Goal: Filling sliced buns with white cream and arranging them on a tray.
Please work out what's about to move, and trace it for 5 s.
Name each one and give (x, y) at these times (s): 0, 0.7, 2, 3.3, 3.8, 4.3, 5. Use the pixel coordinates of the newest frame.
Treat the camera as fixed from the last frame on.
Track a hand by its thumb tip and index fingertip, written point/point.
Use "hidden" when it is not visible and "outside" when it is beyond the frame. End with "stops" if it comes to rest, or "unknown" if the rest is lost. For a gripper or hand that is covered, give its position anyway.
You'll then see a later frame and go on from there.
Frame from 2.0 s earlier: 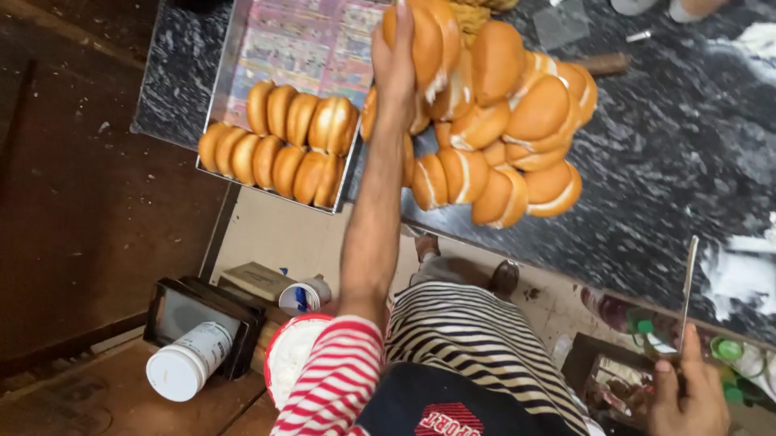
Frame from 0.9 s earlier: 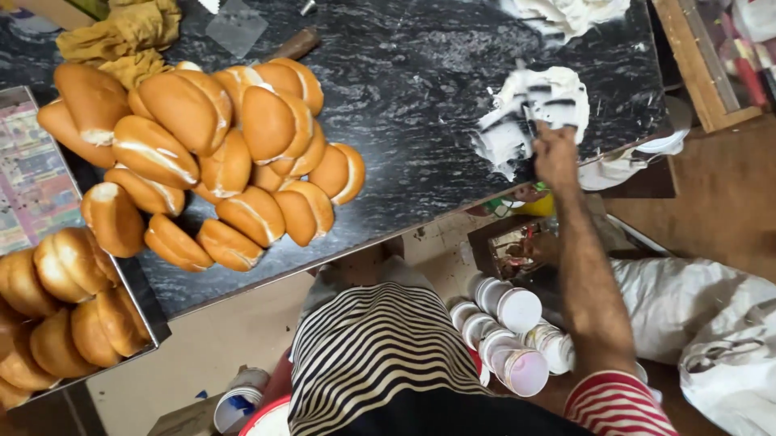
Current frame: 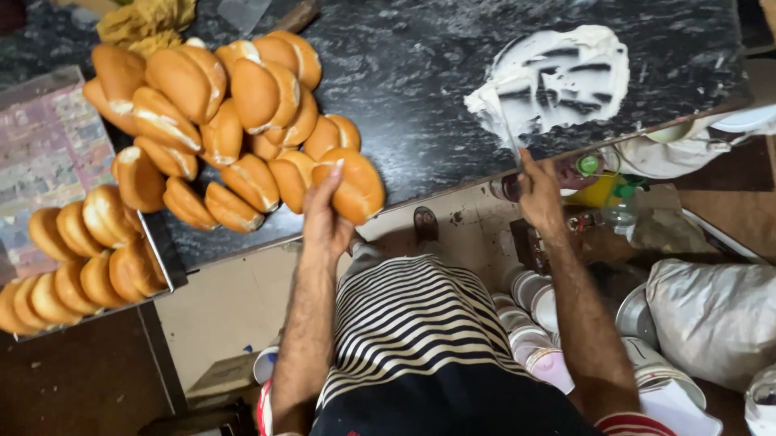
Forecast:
blue-handled metal spatula: (515, 145) (524, 151) (453, 196) (447, 166) (416, 227) (397, 216) (456, 189)
golden sliced bun: (352, 185) (372, 181) (266, 164) (356, 178) (320, 181) (318, 175) (284, 181)
left hand: (330, 169)/(342, 160) (363, 176)/(366, 158) (259, 165)/(253, 142) (329, 195)/(343, 156) (301, 203)/(312, 160) (288, 203)/(307, 153) (246, 170)/(268, 152)
right hand: (524, 174)/(520, 149) (527, 185)/(528, 171) (473, 250)/(463, 212) (466, 204)/(458, 172) (421, 250)/(400, 225) (392, 225)/(367, 198) (462, 235)/(461, 193)

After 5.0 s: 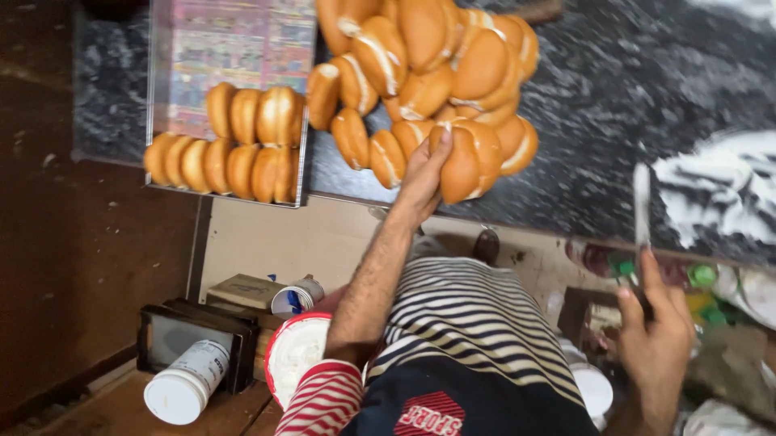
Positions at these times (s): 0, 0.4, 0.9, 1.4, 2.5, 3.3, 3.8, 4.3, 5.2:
blue-handled metal spatula: (644, 248) (676, 259) (617, 251) (701, 323) (747, 213) (655, 241) (745, 251) (616, 284) (684, 238)
golden sliced bun: (468, 160) outside outside stops
golden sliced bun: (221, 109) (221, 109) (221, 109) (233, 97) (363, 151) (523, 188) (555, 189) (567, 192) (502, 81)
left hand: (448, 135)/(466, 127) outside (425, 67)/(376, 32) (268, 87)/(238, 84) (320, 137)/(355, 124) (517, 163)/(526, 155) (548, 178)/(554, 167) (560, 186)/(559, 167) (484, 66)/(489, 50)
right hand: (623, 295)/(649, 256) (643, 280)/(680, 245) (600, 259)/(607, 244) (749, 292)/(725, 285) (742, 232)/(770, 219) (653, 253)/(657, 237) (723, 283)/(740, 266) (630, 286)/(612, 270) (660, 289)/(682, 258)

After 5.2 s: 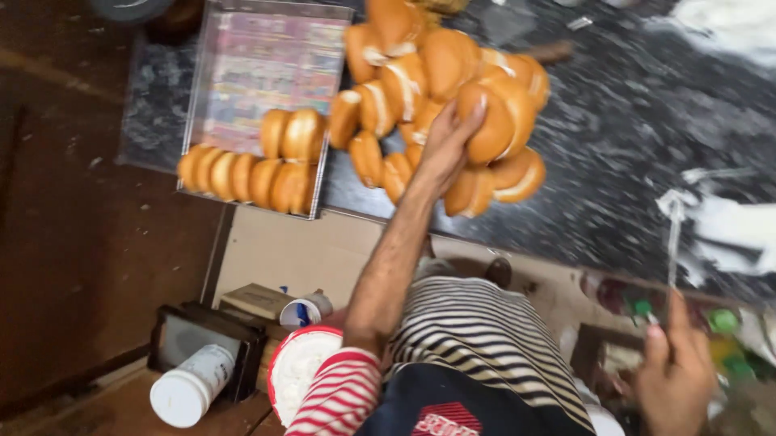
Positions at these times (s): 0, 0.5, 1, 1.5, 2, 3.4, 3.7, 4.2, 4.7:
blue-handled metal spatula: (672, 279) (661, 280) (722, 281) (727, 281) (589, 303) (775, 287) (695, 251) (583, 286) (580, 273)
golden sliced bun: (497, 119) (470, 84) stops
golden sliced bun: (274, 132) (281, 126) (274, 134) (428, 189) (544, 219) (389, 132) stops
golden sliced bun: (301, 134) (301, 134) (301, 134) (301, 134) (301, 134) (285, 129) (282, 151) (538, 211) (540, 212)
left hand: (480, 104)/(487, 90) (299, 117)/(269, 115) (296, 141)/(268, 126) (415, 166)/(428, 157) (540, 208)/(538, 190) (305, 145)/(254, 123) (251, 148)/(274, 133) (534, 200)/(527, 177) (513, 211)/(534, 171)
right hand: (648, 328)/(669, 298) (640, 322)/(655, 300) (712, 298)/(734, 281) (707, 310)/(721, 291) (603, 301)/(590, 276) (747, 315)/outside (688, 278)/(702, 259) (594, 295)/(579, 266) (574, 295)/(571, 258)

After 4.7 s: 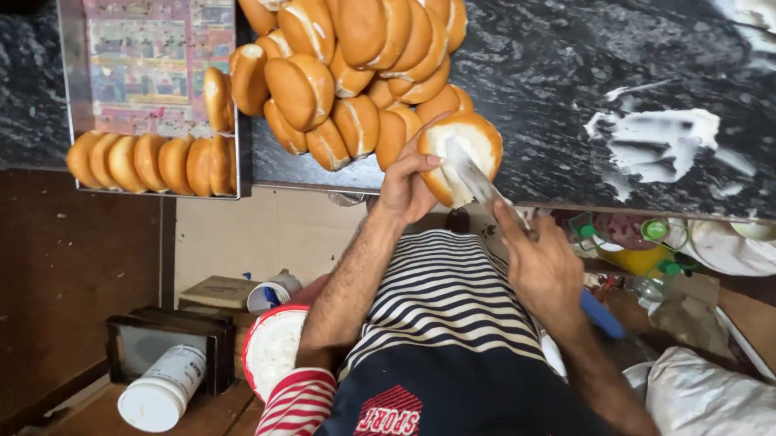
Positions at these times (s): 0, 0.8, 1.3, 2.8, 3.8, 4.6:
blue-handled metal spatula: (509, 216) (633, 248) (570, 206) (657, 216) (511, 234) (536, 181)
golden sliced bun: (461, 157) (294, 36) stops
golden sliced bun: (217, 99) (220, 87) hidden (480, 170) (446, 149) (277, 138)
left hand: (433, 161)/(452, 113) (244, 80)/(231, 85) unknown
right hand: (506, 238)/(498, 202) (616, 256)/(624, 243) (588, 212)/(605, 198) (658, 221)/(677, 205) (525, 269)/(516, 234) (547, 231)/(546, 203)

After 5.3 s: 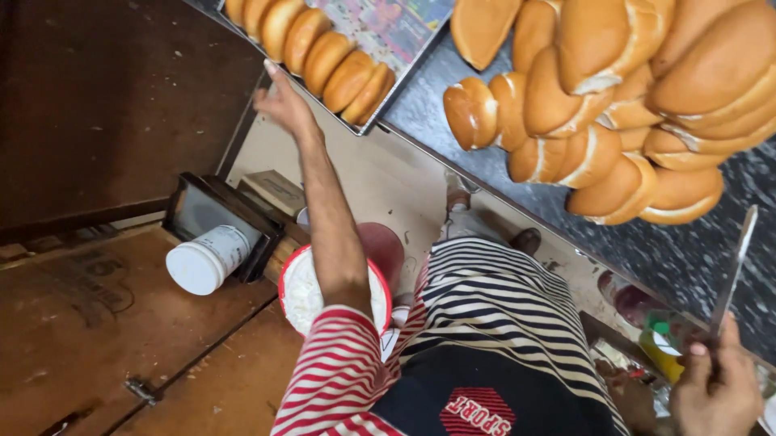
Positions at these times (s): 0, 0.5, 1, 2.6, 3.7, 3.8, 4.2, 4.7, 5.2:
blue-handled metal spatula: (718, 321) (703, 293) hidden outside (775, 410) outside (720, 405) (761, 359) hidden
paper-lined metal tray: (352, 30) (379, 29) (413, 10) stops
golden sliced bun: (238, 7) (255, 19) (266, 4) hidden (660, 262) (649, 253) (666, 260) (723, 270) outside
golden sliced bun: (257, 13) (275, 27) (285, 31) stops
left hand: (277, 69)/(273, 81) (307, 85)/(319, 94) (322, 30)/outside unknown
right hand: (700, 347)/(723, 318) (689, 303)/(685, 289) (719, 313)/(704, 298) outside (755, 419)/(775, 408) outside (733, 412)/(735, 386) (728, 397)/(744, 375) outside

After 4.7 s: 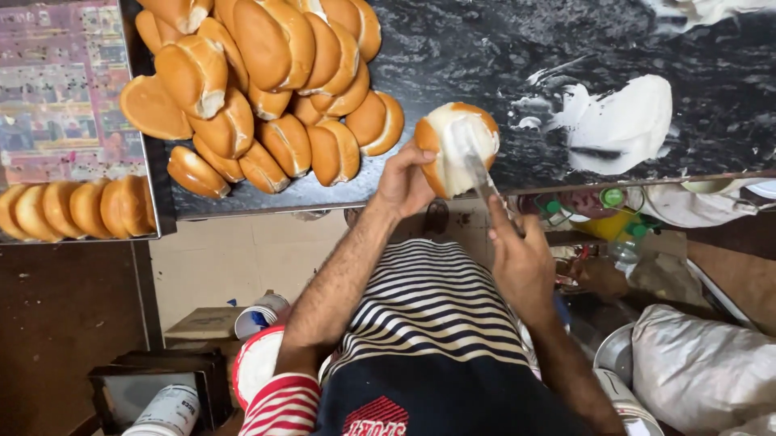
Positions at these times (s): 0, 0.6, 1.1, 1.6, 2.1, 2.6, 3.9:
blue-handled metal spatula: (489, 194) hidden hidden (630, 171) (596, 180) (566, 212) (595, 220)
golden sliced bun: (457, 149) (426, 56) stops
golden sliced bun: (12, 211) (12, 211) (15, 216) (166, 205) (358, 191) (431, 174) (414, 33)
left hand: (429, 152)/(454, 124) (398, 73)/(372, 39) (20, 188)/(35, 193) (57, 173)/(92, 155) (324, 177)/(347, 158) (418, 152)/(433, 148) (426, 74)/(396, 24)
right hand: (493, 236)/(491, 213) (512, 218)/(512, 181) (502, 213)/(501, 194) (617, 197)/(635, 177) (592, 210)/(607, 185) (571, 213)/(571, 191) (584, 266)/(597, 230)

